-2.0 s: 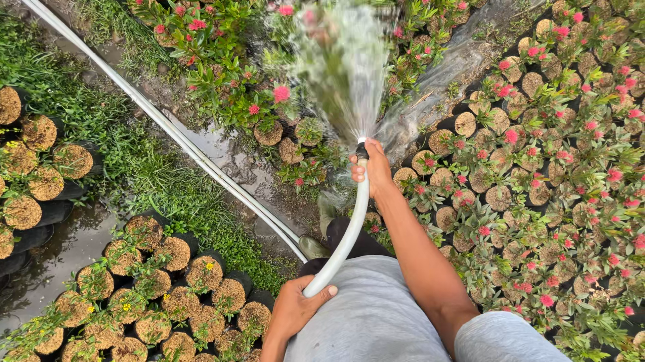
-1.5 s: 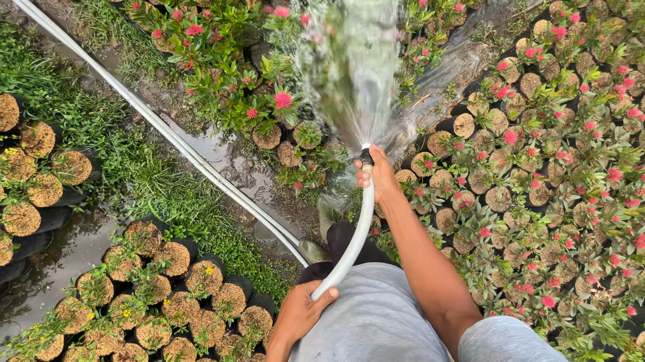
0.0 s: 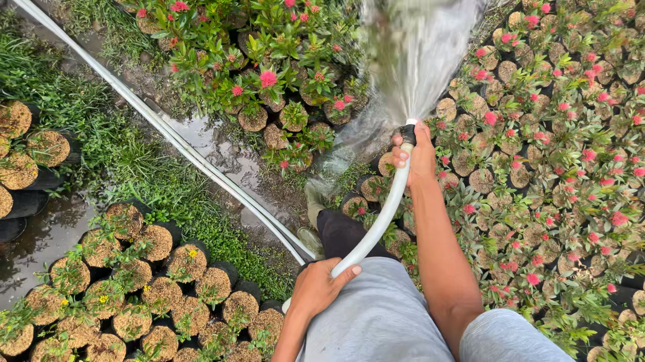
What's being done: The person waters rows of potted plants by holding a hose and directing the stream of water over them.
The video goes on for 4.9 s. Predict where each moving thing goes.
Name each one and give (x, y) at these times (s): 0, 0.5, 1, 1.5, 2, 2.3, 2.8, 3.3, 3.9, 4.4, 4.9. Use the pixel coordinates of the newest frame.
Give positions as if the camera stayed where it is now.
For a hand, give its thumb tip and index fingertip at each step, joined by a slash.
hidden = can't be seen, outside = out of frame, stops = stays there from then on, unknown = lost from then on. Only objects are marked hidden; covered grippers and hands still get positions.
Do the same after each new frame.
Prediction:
white garden hose with black nozzle: (386, 215) (394, 252) (391, 255) (422, 265) (442, 272) (449, 270) (454, 270) (454, 275) (462, 284) (479, 288) (477, 292)
left hand: (360, 270)/(346, 275) (369, 313)/(359, 304) (376, 318)/(364, 316) (412, 323)/(399, 325) (436, 331)/(419, 336) (439, 332)/(422, 335) (440, 334)/(422, 336) (441, 340)/(422, 343) (447, 351)/(429, 360) (463, 359)/outside outside
right hand: (421, 126)/(416, 123) (425, 158)/(419, 158) (398, 170)/(395, 171) (426, 183)/(423, 186) (446, 184)/(441, 186) (456, 181)/(451, 182) (467, 180)/(461, 179) (468, 185)/(462, 184) (475, 195)/(469, 192) (499, 203)/(493, 201) (486, 209)/(482, 208)

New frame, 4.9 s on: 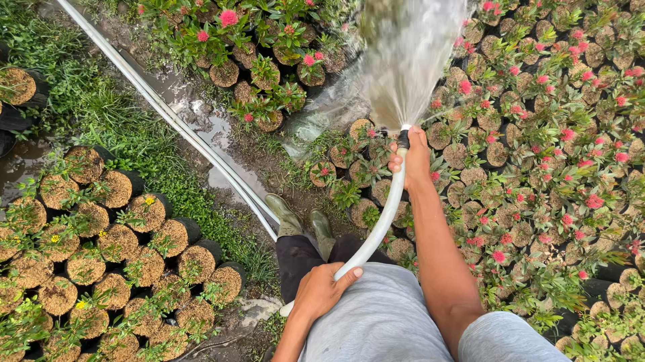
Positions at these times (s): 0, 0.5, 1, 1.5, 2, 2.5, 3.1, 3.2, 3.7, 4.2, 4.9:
white garden hose with black nozzle: (389, 210) (372, 217) (373, 218) (394, 217) (396, 221) (382, 229) (387, 224) (389, 220) (374, 212) (314, 166) (248, 102)
left hand: (362, 271)/(349, 284) (356, 269)/(341, 284) (359, 267)/(339, 279) (372, 270)/(351, 279) (369, 274)/(357, 278) (358, 279)/(344, 293) (357, 276)/(345, 287) (358, 272)/(345, 285) (336, 264)/(325, 271) (253, 222)/(249, 231) (182, 150)/(190, 171)
right hand: (413, 131)/(409, 131) (381, 144)/(377, 142) (383, 149)/(379, 146) (413, 145)/(408, 142) (420, 151)/(415, 149) (396, 165)/(392, 164) (409, 165)/(404, 161) (416, 162)/(412, 158) (405, 147)/(400, 146) (360, 106)/(355, 103) (302, 36)/(298, 36)

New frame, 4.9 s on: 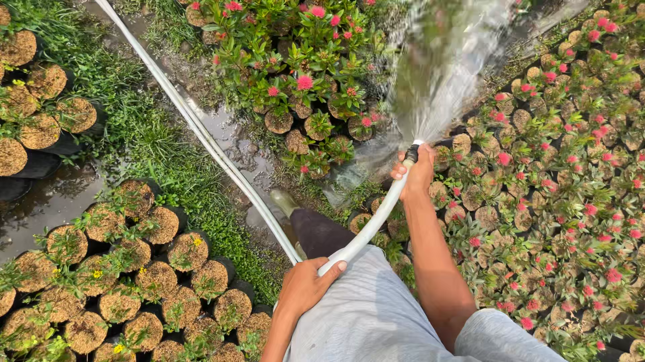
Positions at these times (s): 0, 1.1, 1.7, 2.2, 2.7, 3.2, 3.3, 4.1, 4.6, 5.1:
white garden hose with black nozzle: (384, 210) (289, 114) (284, 103) (270, 108) (249, 119) (235, 133) (239, 135) (264, 155) (297, 195) (330, 247)
left hand: (345, 265)/(334, 275) (255, 153)/(252, 181) (252, 135)/(253, 162) (244, 144)/(249, 168) (233, 157)/(238, 178) (227, 173)/(232, 200) (228, 174)/(233, 200) (252, 205)/(253, 223) (281, 262)/(278, 270) (322, 322)/(315, 325)
right hand: (424, 148)/(420, 146) (320, 54)/(314, 52) (313, 39)/(307, 40) (283, 45)/(278, 47) (246, 55)/(241, 60) (220, 70)/(216, 77) (223, 71)/(218, 78) (254, 85)/(249, 94) (289, 114)/(282, 126) (320, 157)/(312, 162)

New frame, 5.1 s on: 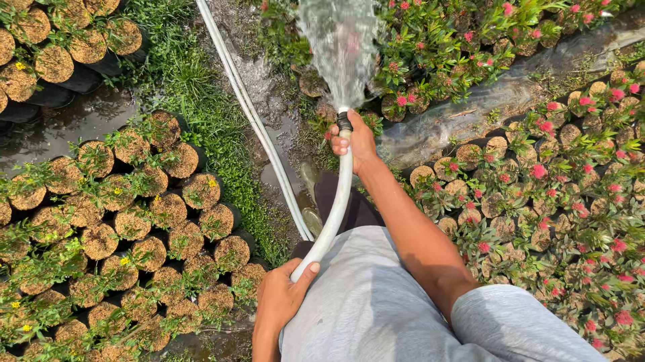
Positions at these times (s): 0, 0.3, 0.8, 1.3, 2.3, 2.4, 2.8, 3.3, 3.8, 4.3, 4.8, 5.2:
white garden hose with black nozzle: (341, 200) (363, 201) (396, 187) (417, 179) (361, 128) (362, 128) (369, 147) (379, 197) (393, 265) (413, 324) (431, 345) (438, 332)
left hand: (317, 264)/(310, 268) (334, 264)/(323, 268) (366, 244)/(352, 252) (389, 229)/(373, 235) (356, 166)/(356, 190) (356, 167)/(357, 192) (363, 186)/(362, 212) (372, 245)/(372, 268) (386, 321)/(384, 330) outside outside outside
right hand: (351, 111)/(341, 115) (382, 114)/(373, 116) (423, 103)/(413, 105) (452, 98)/(441, 99) (351, 49)/(351, 51) (353, 49)/(352, 51) (361, 74)/(360, 76) (371, 125)/(371, 125) (383, 181)/(383, 181) (406, 241)/(406, 241) (420, 258)/(419, 257) (426, 246)/(423, 243)

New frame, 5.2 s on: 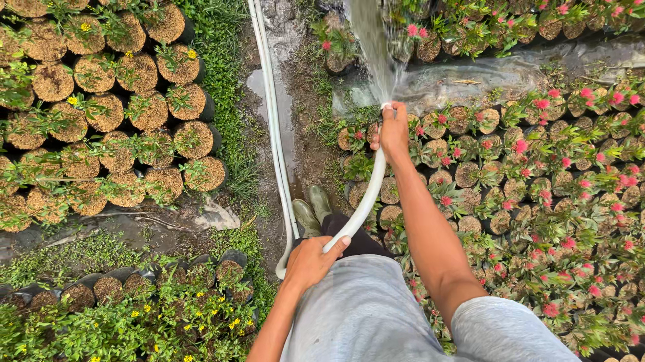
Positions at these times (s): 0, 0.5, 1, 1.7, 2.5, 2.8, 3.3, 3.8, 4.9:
white garden hose with black nozzle: (373, 189) (382, 165) (386, 177) (396, 206) (389, 264) (390, 297) (393, 354) outside (405, 340)
left hand: (347, 239)/(337, 256) (363, 212)/(350, 230) (370, 222)/(349, 238) (373, 253)/(351, 260) (365, 319)/(343, 312) (361, 352)/(346, 339) outside outside outside
right hand: (388, 108)/(386, 107) (398, 72)/(395, 71) (402, 96)/(398, 94) (414, 135)/(410, 135) (414, 188)/(411, 186) (419, 218)/(416, 214) (432, 271)/(428, 265) (432, 298)/(428, 291) (430, 267)/(425, 261)

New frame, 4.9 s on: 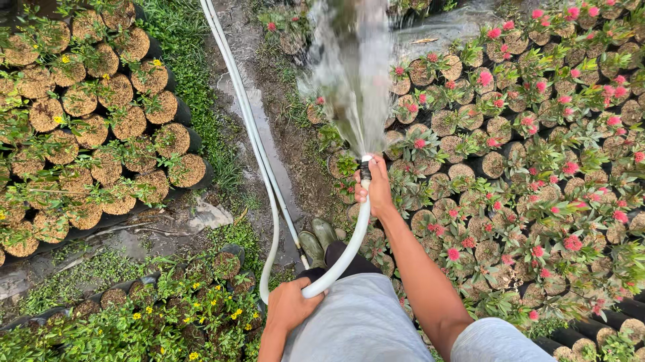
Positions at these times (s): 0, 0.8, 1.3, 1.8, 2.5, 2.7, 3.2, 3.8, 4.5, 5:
white garden hose with black nozzle: (358, 236) (373, 217) (373, 261) (371, 325) outside outside outside outside outside outside
left hand: (326, 294)/(314, 293) (342, 271)/(327, 273) (334, 317)/(325, 312) outside outside outside outside outside outside outside
right hand: (372, 162)/(367, 158) (389, 140)/(383, 136) (386, 185)/(381, 183) (387, 250)/(380, 247) (394, 327)/(389, 326) (387, 340)/(383, 341) outside outside outside outside

